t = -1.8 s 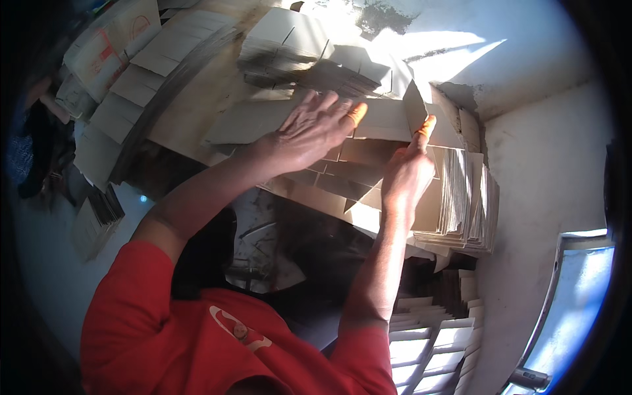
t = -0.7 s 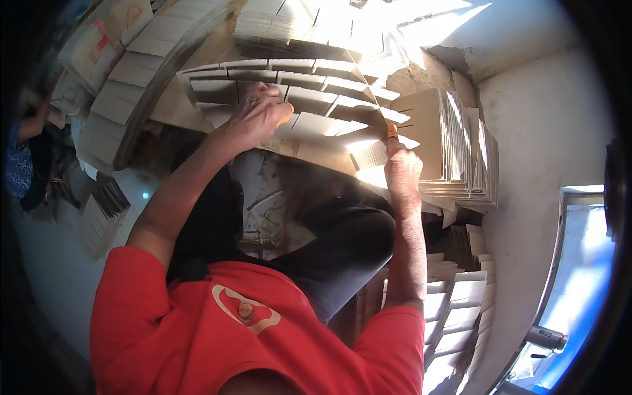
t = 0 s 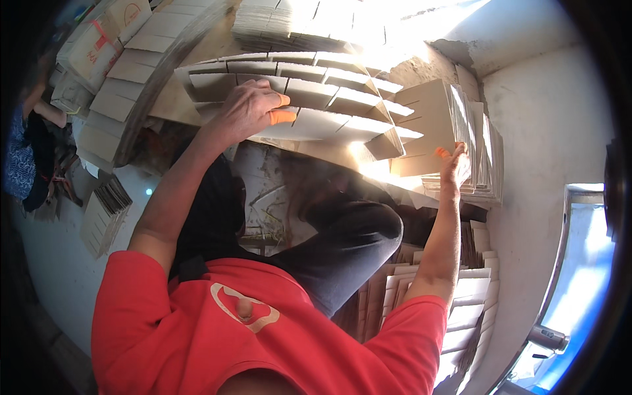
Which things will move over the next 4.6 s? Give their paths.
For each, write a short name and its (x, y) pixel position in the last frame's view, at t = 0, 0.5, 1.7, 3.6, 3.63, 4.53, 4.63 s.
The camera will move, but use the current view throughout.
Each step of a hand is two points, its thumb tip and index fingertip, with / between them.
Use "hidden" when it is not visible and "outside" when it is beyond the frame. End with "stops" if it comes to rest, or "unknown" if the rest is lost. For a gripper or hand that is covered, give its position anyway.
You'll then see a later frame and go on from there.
cardboard divider grid: (301, 99) (301, 99) (277, 100) (275, 94) (274, 95) (288, 82) (286, 84)
short slotted cardboard sheet: (425, 126) (450, 117) (373, 76) (340, 69) (340, 70) (335, 84) (332, 85)
left hand: (287, 117)/(286, 100) (285, 114)/(287, 102) (274, 86)/(277, 86) (282, 41)/(282, 41) (281, 42)/(282, 41) (306, 109)/(303, 105) (307, 112)/(307, 102)
right hand: (444, 147)/(454, 149) (470, 141)/(471, 145) (427, 109)/(432, 80) (368, 107)/(374, 72) (366, 107)/(370, 72) (351, 130)/(345, 95) (363, 124)/(364, 92)

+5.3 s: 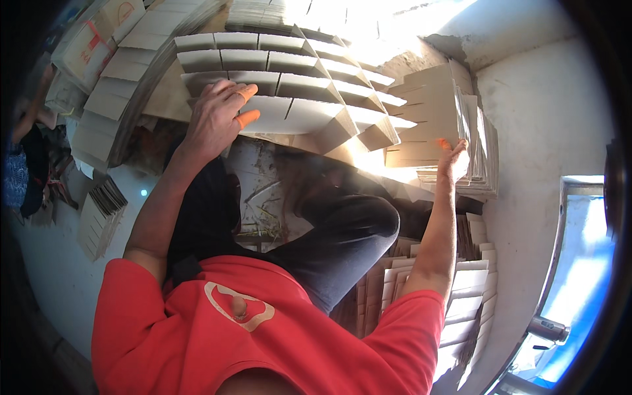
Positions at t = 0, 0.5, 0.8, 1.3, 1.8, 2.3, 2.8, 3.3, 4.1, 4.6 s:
cardboard divider grid: (291, 87) (259, 79) (243, 77) (241, 76) (241, 75) (264, 78) (287, 85) (289, 87) (235, 81) (219, 80)
short slotted cardboard sheet: (331, 87) hidden hidden hidden hidden (319, 74) (328, 84) (331, 89) hidden hidden
short slotted cardboard sheet: (427, 117) (361, 42) (299, 48) (287, 47) (279, 43) (271, 71) (275, 80) (279, 83) hidden hidden
short slotted cardboard sheet: hidden hidden hidden hidden hidden (412, 117) (412, 117) (418, 117) (242, 43) (215, 48)
left hand: (252, 114)/(254, 87) (256, 113)/(260, 96) (258, 111)/(262, 102) (259, 106)/(264, 101) (259, 102)/(264, 98) (261, 103)/(265, 98) (254, 110)/(255, 85) (242, 111)/(243, 87) (228, 108)/(228, 101) (230, 104)/(231, 97)
right hand: (444, 138)/(454, 143) (418, 89)/(432, 59) (364, 87)/(379, 40) (351, 76)/(360, 34) (348, 70)/(346, 28) (313, 101)/(300, 72) (429, 124)/(448, 115) (441, 134)/(450, 140) (331, 55)/(343, 10) (288, 53)/(301, 13)

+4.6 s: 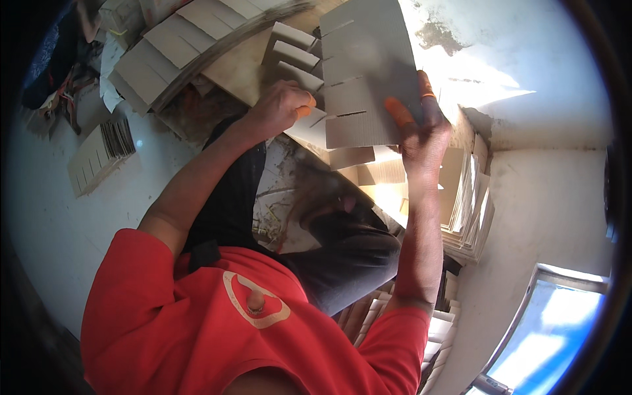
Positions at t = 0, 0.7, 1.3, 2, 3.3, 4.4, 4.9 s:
cardboard divider grid: (308, 84) (311, 79) (359, 100) (357, 102) (201, 24) (230, 6) (230, 6)
short slotted cardboard sheet: (367, 77) (339, 72) (326, 69) (323, 94) hidden hidden hidden
short slotted cardboard sheet: hidden (446, 178) (446, 178) (446, 178) (446, 178) (482, 185) (539, 152)
left hand: (308, 111)/(312, 105) (309, 108)/(312, 102) (310, 109)/(314, 103) (314, 105)/(341, 74) (212, 38)/(216, 25) (275, 62)/(279, 44) (398, 82)/(406, 66)
right hand: (393, 102)/(418, 75) (364, 85)/(368, 61) (342, 107)/(354, 71) (408, 109)/(431, 102) (445, 196)/(457, 188) (469, 194)/(464, 203) (482, 178)/(477, 185)

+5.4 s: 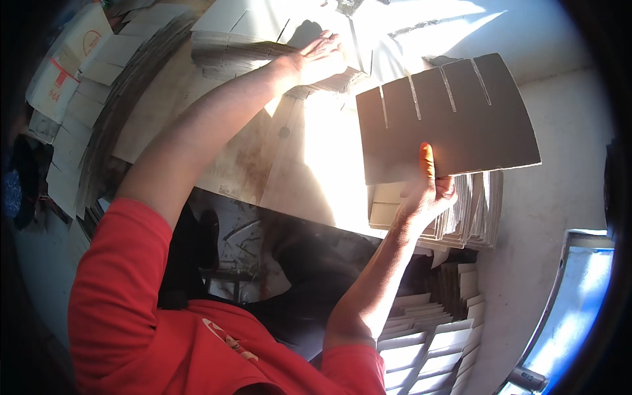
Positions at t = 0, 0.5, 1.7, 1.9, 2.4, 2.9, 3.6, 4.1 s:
short slotted cardboard sheet: (446, 120) (436, 129) (429, 121) (418, 110) (416, 109) (421, 113) (394, 116) (392, 112)
long slotted cardboard strip: (281, 25) (285, 24) (292, 140) (288, 137) (285, 137) (286, 149) hidden hidden
long slotted cardboard strip: hidden hidden (288, 25) (288, 25) (280, 28) (284, 49) (273, 137) (283, 133)
left hand: (339, 61)/(335, 55) (349, 62)/(354, 46) (349, 100)/(351, 60) (336, 68)/(340, 52) (340, 64)/(341, 57) (349, 103)/(357, 96) (356, 128)/(359, 84) (338, 65)/(341, 62)
right hand: (431, 146)/(426, 153) (418, 145)/(414, 150) (387, 137)/(380, 159) (382, 136)/(376, 158) (381, 134)/(379, 162) (384, 134)/(379, 151) (386, 139)/(381, 150) (379, 137)/(375, 147)

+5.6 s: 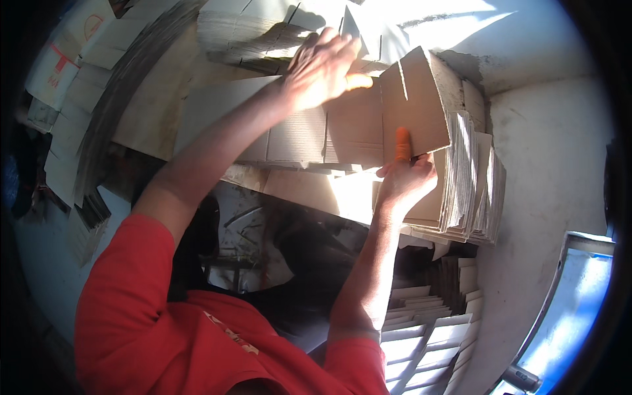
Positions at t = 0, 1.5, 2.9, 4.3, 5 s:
short slotted cardboard sheet: (410, 111) (410, 108) (358, 108) hidden (352, 208)
long slotted cardboard strip: hidden hidden (264, 144) (255, 164) (247, 163)
long slotted cardboard strip: hidden hidden (254, 134) (238, 137) (217, 142)
long slotted cardboard strip: (291, 126) (302, 119) hidden (243, 99) (207, 94)
long slotted cardboard strip: (286, 12) (288, 16) hidden (242, 79) (206, 78)
short slotted cardboard sheet: (429, 202) (429, 202) (429, 202) (432, 136) (356, 118)
left hand: (365, 86)/(355, 47) (358, 52)/(372, 44) (311, 90)/(312, 51) (270, 151)/(278, 142) (272, 115)/(275, 100)
right hand: (405, 132)/(401, 142) (397, 129)/(398, 136) (358, 90)/(355, 84) (473, 188)/(500, 157) (409, 170)/(435, 129)

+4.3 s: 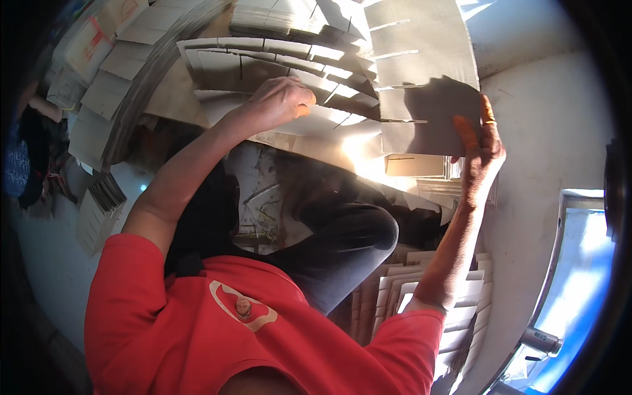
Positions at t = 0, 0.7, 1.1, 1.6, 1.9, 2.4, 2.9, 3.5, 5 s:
long slotted cardboard strip: (291, 120) (285, 118) (282, 121) (274, 115) (277, 118) (285, 116) (303, 119) (300, 118) (270, 115)
long slotted cardboard strip: (291, 84) (278, 86) (281, 96) (274, 88) (276, 91) (283, 88) (301, 92) (301, 88) (260, 79)
long slotted cardboard strip: (291, 61) (267, 55) (269, 65) (271, 66) (273, 67) (281, 65) (302, 69) (302, 65) (253, 55)
long slotted cardboard strip: (291, 47) (266, 44) (262, 46) (251, 38) (255, 38) (275, 44) (301, 48) (301, 47) (245, 35)
short slotted cardboard sheet: (427, 77) (376, 72) (367, 73) (342, 73) (341, 70) (330, 80) (335, 95) (338, 92) hidden
short slotted cardboard sheet: hidden hidden hidden (417, 116) (417, 116) (417, 116) (417, 116) (460, 116) (294, 44)
left hand: (304, 109)/(310, 102) (307, 80)/(310, 69) (286, 81)/(281, 82) (290, 37)/(286, 30) (286, 35)/(284, 34) (284, 36)/(284, 35) (316, 64)/(320, 42) (263, 88)/(267, 61) (266, 104)/(265, 96)
right hand: (463, 121)/(479, 98) (415, 113)/(429, 82) (408, 113)/(420, 82) (368, 121)/(379, 82) (372, 122)/(375, 83) (359, 132)/(348, 98) (426, 153)/(456, 146) (466, 146)/(474, 149) (364, 69)/(379, 40)

